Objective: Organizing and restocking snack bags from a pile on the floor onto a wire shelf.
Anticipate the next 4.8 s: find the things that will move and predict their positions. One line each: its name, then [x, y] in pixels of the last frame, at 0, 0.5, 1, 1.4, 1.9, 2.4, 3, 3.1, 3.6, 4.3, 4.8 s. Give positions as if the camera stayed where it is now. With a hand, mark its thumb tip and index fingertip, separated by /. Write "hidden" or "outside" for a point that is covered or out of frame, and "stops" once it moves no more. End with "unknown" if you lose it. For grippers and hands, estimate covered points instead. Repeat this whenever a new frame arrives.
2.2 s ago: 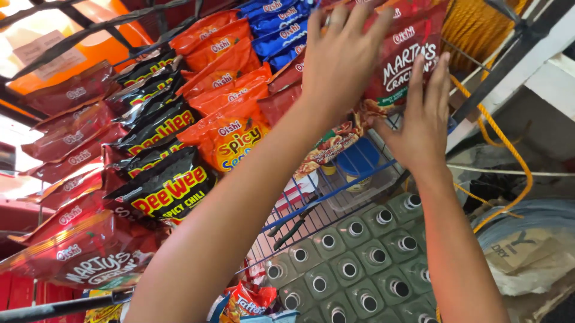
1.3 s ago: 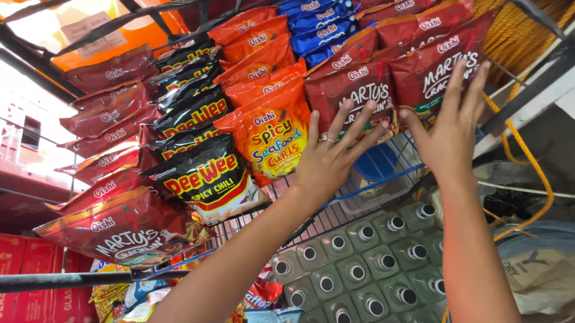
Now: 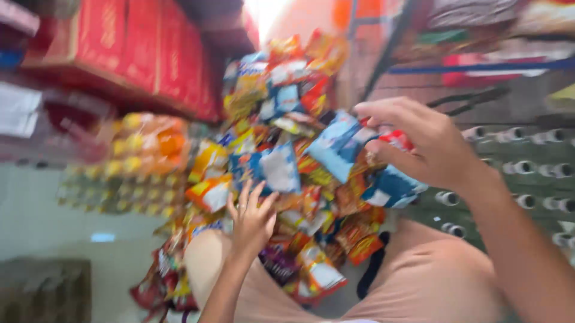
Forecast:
dark red Marty's Cracklin' bag: hidden [173, 257] [173, 257] [173, 256] [113, 260] [284, 203] [262, 189] [268, 191] [273, 200] [278, 204] [287, 225]
left hand: [273, 212]/[275, 195] [200, 227]/[198, 214] [116, 274]/[112, 261] [204, 259]/[170, 242] [117, 270]/[95, 265] [257, 255]/[237, 236] [251, 201]/[244, 184] [259, 199]/[253, 182] [256, 192]/[259, 180] [255, 189]/[259, 184] [293, 215]/[277, 194]
right hand: [372, 149]/[365, 110] [306, 257]/[289, 235] [252, 267]/[236, 247] [247, 269]/[227, 246] [237, 255]/[230, 229] [319, 191]/[310, 184] [274, 208]/[274, 180] [277, 198]/[280, 179] [278, 198]/[281, 184] [300, 181]/[295, 181] [281, 202]/[284, 196]

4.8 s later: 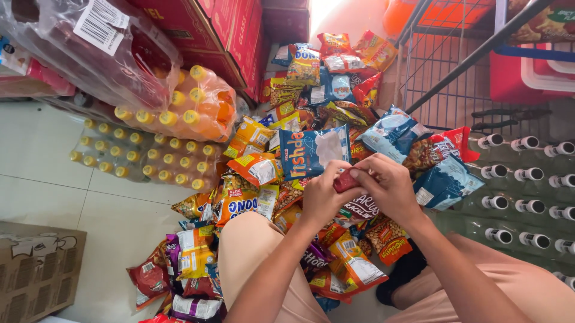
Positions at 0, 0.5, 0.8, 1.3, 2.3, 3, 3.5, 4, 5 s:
dark red Marty's Cracklin' bag: [356, 199] [371, 195] [374, 194] [377, 189] [404, 174] [458, 166] outside outside outside
left hand: [367, 188]/[346, 167] [374, 205]/[354, 180] [370, 200]/[361, 175] [375, 197]/[369, 173] [400, 186]/[388, 163] [443, 174]/[427, 153] outside outside outside
right hand: [355, 173]/[357, 169] [363, 171]/[366, 162] [393, 170]/[393, 167] [403, 175]/[400, 172] [458, 145]/[449, 162] [542, 159]/[521, 137] outside outside outside

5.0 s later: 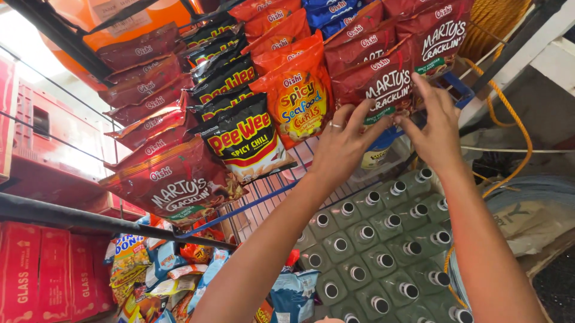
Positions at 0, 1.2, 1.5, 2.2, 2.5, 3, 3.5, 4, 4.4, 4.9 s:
left hand: [361, 136]/[389, 118] [362, 140]/[389, 123] [357, 150]/[379, 135] outside outside outside outside outside outside outside
right hand: [396, 121]/[417, 76] [401, 126]/[429, 89] [406, 133]/[438, 100] [219, 287]/[199, 271] outside outside outside outside outside outside

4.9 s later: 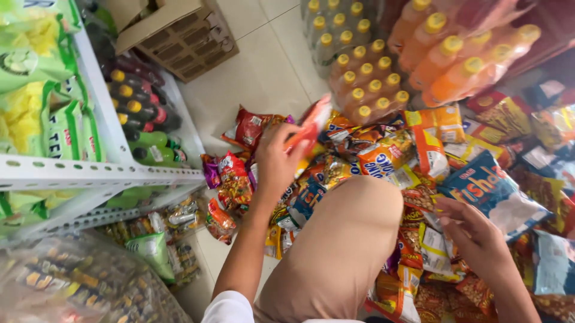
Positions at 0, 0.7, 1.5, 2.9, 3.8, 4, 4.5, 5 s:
dark red Marty's Cracklin' bag: [308, 126] [558, 254] [522, 248] [499, 270] [504, 271] [538, 269] [556, 269] [539, 313]
left hand: [306, 141]/[297, 132] [504, 237]/[520, 245] [533, 209]/[538, 208] [535, 249]/[533, 252] [547, 249]/[543, 243] [558, 235]/[565, 204] [551, 223]/[560, 220] [549, 298]/[560, 290]
right hand: [445, 223]/[442, 204] outside outside [519, 272]/[534, 273] [508, 273]/[520, 271] [557, 281]/[561, 273] outside outside

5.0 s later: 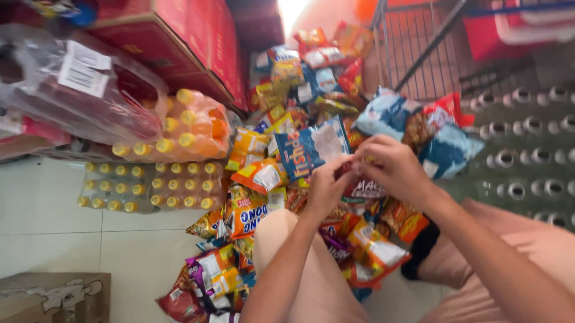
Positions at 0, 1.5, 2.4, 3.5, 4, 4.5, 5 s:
dark red Marty's Cracklin' bag: [363, 187] [391, 165] outside outside outside outside outside
left hand: [356, 171]/[355, 158] [377, 180]/[364, 163] [569, 77]/[553, 52] outside outside outside outside
right hand: [355, 168]/[356, 157] [422, 140]/[419, 119] outside outside outside outside outside

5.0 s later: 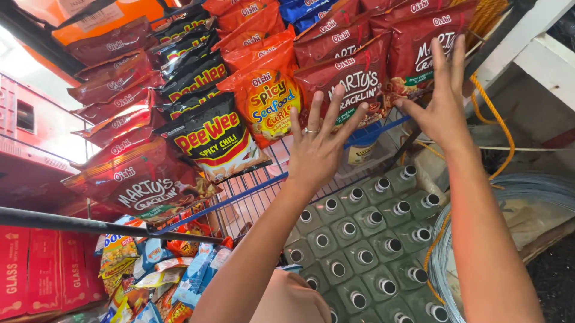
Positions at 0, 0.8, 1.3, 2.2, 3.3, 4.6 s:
left hand: [333, 132]/[364, 105] [332, 132]/[365, 103] [340, 122]/[368, 98] [339, 238]/[345, 221] outside outside
right hand: [397, 106]/[439, 43] [389, 97]/[415, 48] [387, 99]/[424, 53] [419, 102]/[469, 80] [176, 281]/[161, 266] outside

